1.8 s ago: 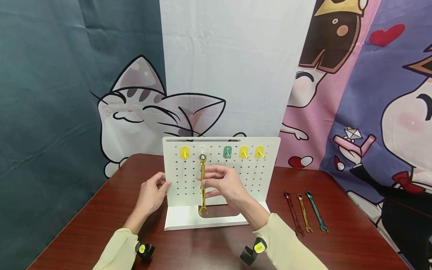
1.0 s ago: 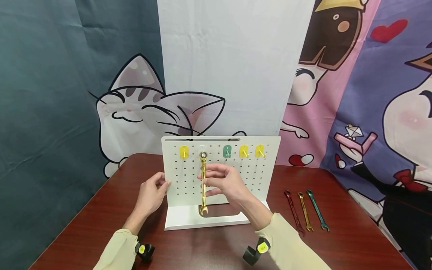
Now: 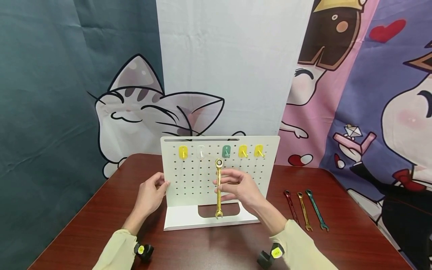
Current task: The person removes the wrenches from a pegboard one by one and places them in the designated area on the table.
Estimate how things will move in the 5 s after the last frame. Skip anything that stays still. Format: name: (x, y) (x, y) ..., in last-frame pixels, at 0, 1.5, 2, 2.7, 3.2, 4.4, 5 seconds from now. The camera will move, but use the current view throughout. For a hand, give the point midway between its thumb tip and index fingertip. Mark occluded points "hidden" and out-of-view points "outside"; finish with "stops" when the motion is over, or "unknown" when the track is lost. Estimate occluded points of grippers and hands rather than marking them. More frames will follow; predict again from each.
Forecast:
large gold combination wrench: (219, 189) (235, 192) (239, 194) (247, 195) (249, 196) (260, 199) (263, 199)
right hand: (216, 181) (234, 183) (238, 184) (246, 185) (249, 186) (259, 189) (262, 190)

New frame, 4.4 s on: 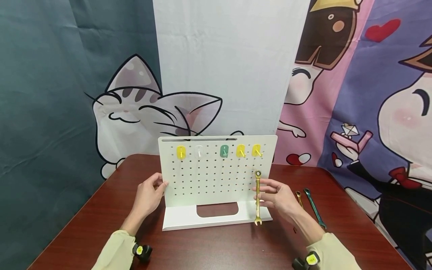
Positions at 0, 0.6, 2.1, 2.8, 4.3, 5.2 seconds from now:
large gold combination wrench: (258, 198) (261, 198) (275, 202) (279, 203) (286, 206) (288, 209)
right hand: (257, 188) (261, 189) (273, 192) (278, 193) (284, 198) (286, 201)

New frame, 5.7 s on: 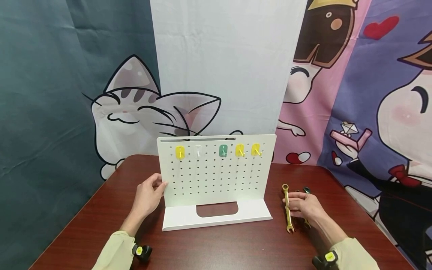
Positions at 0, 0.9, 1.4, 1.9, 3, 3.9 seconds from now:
right hand: (286, 201) (286, 204) (287, 205) (287, 204) (286, 203) (290, 187)

